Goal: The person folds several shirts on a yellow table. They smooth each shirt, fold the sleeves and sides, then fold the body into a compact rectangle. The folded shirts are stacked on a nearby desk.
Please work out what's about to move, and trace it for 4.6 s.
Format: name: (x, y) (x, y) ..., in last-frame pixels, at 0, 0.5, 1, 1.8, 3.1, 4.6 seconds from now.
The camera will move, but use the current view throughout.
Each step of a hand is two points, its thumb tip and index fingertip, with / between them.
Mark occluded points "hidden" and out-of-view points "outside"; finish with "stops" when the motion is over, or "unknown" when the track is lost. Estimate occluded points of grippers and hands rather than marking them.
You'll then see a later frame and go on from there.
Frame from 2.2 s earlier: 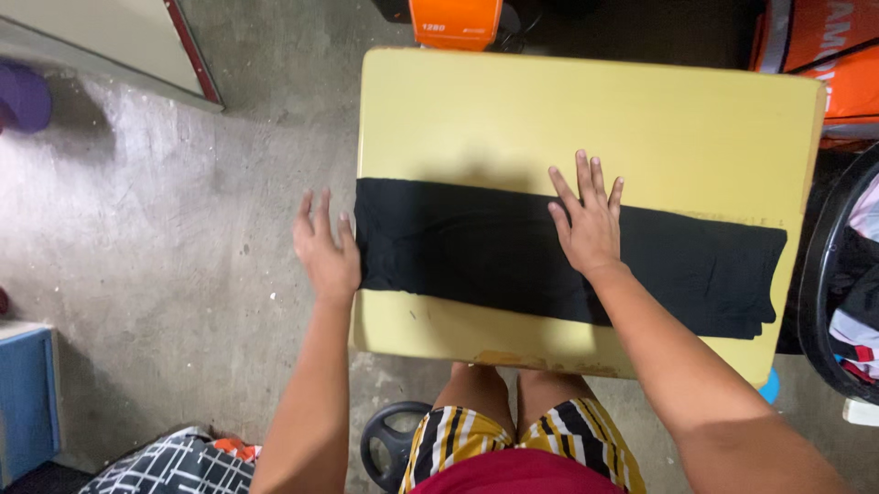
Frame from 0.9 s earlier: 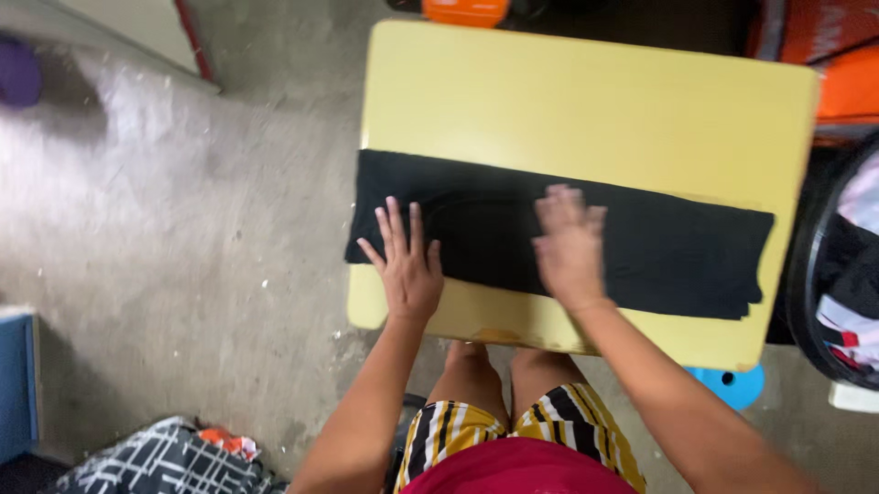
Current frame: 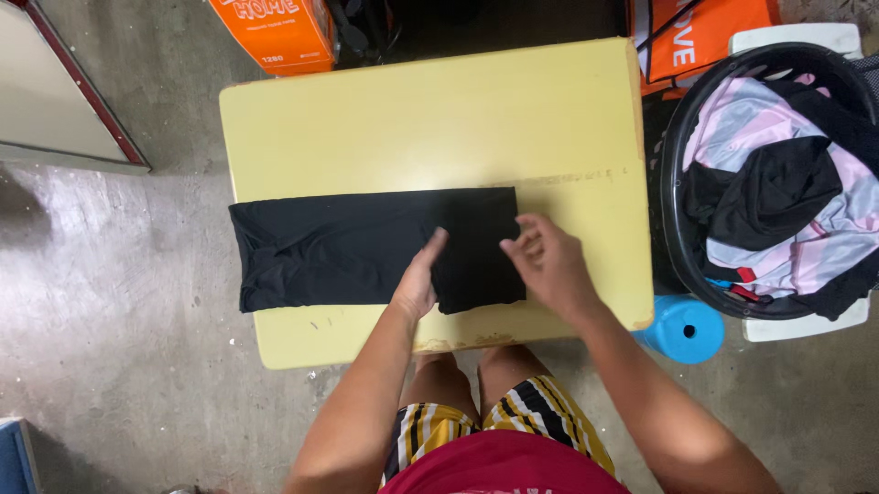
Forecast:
black T-shirt: (385, 250) (387, 249) (377, 252) (312, 263) (373, 236) (536, 231)
left hand: (443, 234)/(454, 229) (451, 242)/(455, 224) (467, 244)/(443, 208) (345, 261)/(381, 243) (376, 243)/(409, 210) (466, 261)/(442, 263)
right hand: (503, 242)/(516, 221) (522, 255)/(534, 241) (498, 247)/(502, 252) (417, 264)/(415, 257) (443, 290)/(434, 252) (546, 238)/(557, 247)

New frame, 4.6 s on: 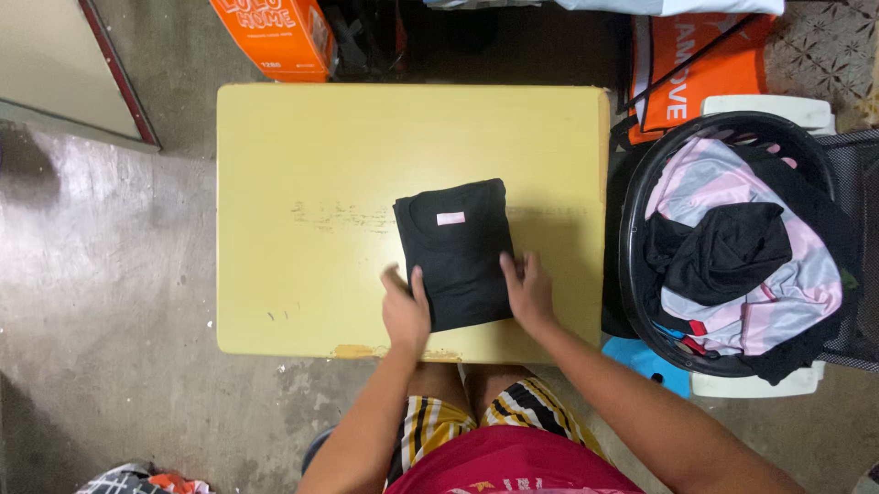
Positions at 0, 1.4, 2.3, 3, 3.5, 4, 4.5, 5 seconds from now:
black T-shirt: (456, 255) outside outside (477, 96) stops
red and black striped jersey: (735, 250) (735, 250) (735, 250) (698, 237) (529, 245) (377, 343) (344, 391) (382, 389)
left hand: (419, 273)/(397, 272) outside outside (591, 252)/(608, 216) (504, 219)/(500, 195) (318, 336)/(362, 277) (373, 402)/(387, 389) (282, 358)/(299, 359)
right hand: (502, 261)/(514, 271) outside (545, 16)/outside (654, 257)/(679, 241) (567, 294)/(604, 268) (416, 400)/(403, 358) (411, 366)/(393, 372) (527, 347)/(503, 330)

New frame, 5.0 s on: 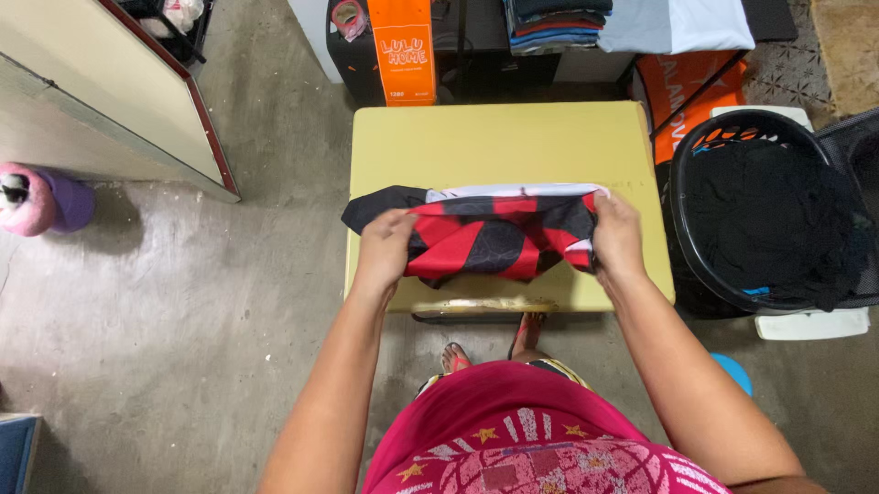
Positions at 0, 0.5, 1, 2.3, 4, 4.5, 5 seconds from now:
red and black striped jersey: (488, 233) (492, 229) (476, 165) (549, 189) (498, 165) (580, 192) (564, 158)
left hand: (412, 209)/(423, 215) (598, 314)/(596, 240) (492, 184)/(483, 139) (526, 239)/(506, 155) (482, 159)/(488, 170) (646, 253)/(615, 285) (503, 202)/(518, 143)
right hand: (599, 191)/(578, 187) (474, 143)/(458, 151) (467, 116)/(452, 122) (501, 129)/(500, 114) (544, 150)/(532, 159) (495, 174)/(478, 179) (524, 153)/(504, 154)

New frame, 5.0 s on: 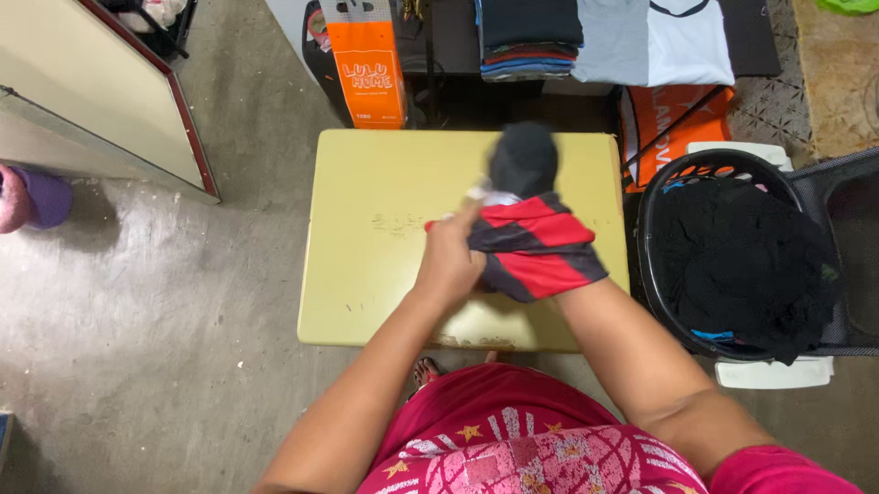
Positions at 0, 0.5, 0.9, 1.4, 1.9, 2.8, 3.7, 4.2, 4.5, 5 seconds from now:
red and black striped jersey: (529, 226) (450, 244) (454, 219) (508, 223) (612, 228) (454, 203) (469, 201) (495, 223) (518, 206) (480, 128)
left hand: (475, 253)/(491, 196) (334, 184)/(345, 181) (465, 218)/(454, 181) (419, 213)/(412, 208) (438, 296)/(435, 273) (359, 274)/(373, 285) (479, 269)/(473, 254) (427, 230)/(428, 205) (345, 199)/(340, 188) (250, 158)/(256, 141)
right hand: (497, 204)/(478, 202) (561, 199)/(541, 185) (493, 226)/(499, 155) (571, 154)/(569, 127) (748, 139)/(745, 108) (561, 287)/(552, 273) (466, 314)/(465, 288) (598, 241)/(585, 230) (681, 99)/(662, 99) (717, 134)/(711, 113)

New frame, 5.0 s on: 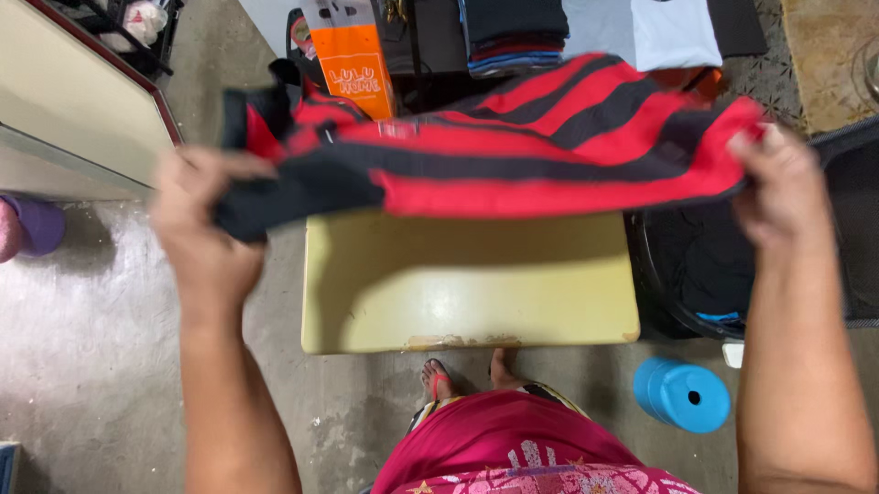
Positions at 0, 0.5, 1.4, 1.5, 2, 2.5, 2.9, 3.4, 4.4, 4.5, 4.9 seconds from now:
red and black striped jersey: (494, 151) (474, 218) (476, 221) (478, 225) (464, 217) (465, 220) (461, 214) (461, 222) (468, 212) (465, 210) (459, 225)
left hand: (253, 199)/(259, 182) (382, 331)/(390, 312) (346, 298)/(324, 290) (349, 297)/(335, 296) (382, 277)/(372, 257) (437, 259)/(428, 228) (444, 213)/(431, 200) (483, 168)/(457, 141) (472, 153)/(454, 128) (448, 156)/(432, 130) (413, 186)/(400, 159)
right hand: (741, 141)/(733, 119) (651, 279)/(646, 274) (503, 306)/(494, 273) (472, 317)/(454, 288) (447, 297)/(432, 268) (490, 243)/(493, 212) (544, 179)/(554, 150) (581, 140)/(608, 114) (533, 147)/(530, 131) (520, 163)/(518, 137) (488, 196)/(482, 176)

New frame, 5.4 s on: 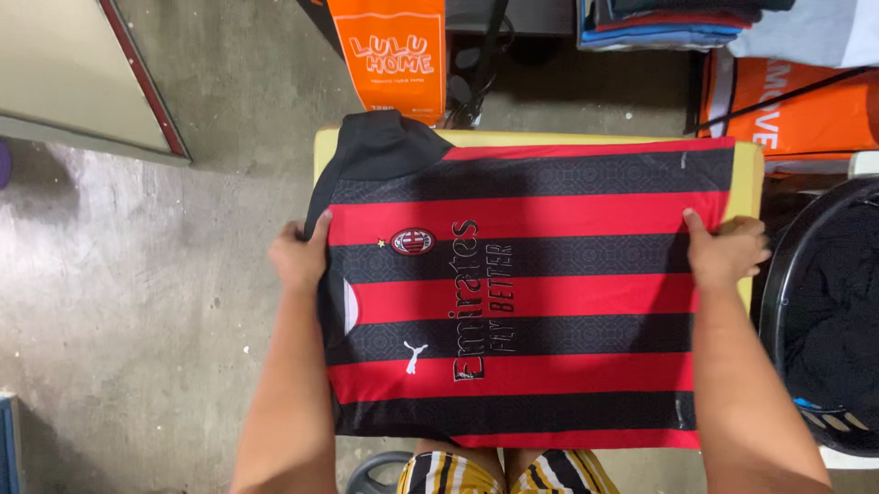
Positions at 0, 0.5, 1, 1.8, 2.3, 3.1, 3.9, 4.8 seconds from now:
red and black striped jersey: (522, 288) (534, 270) (586, 154) (502, 245) (518, 246) (509, 243) (511, 262) (501, 273)
left hand: (327, 216)/(309, 233) (293, 149)/(284, 186) (233, 195)/(232, 229) (314, 335)/(296, 330) (487, 294)/(482, 283) (487, 288)/(480, 284) (346, 351)/(322, 352) (347, 355)/(330, 358)
right hand: (687, 222)/(737, 223) (800, 162)/(814, 163) outside (700, 339)/(712, 331) (713, 313)/(719, 297) (699, 322)/(716, 310) (449, 239)/(457, 203) (431, 220)/(432, 199)

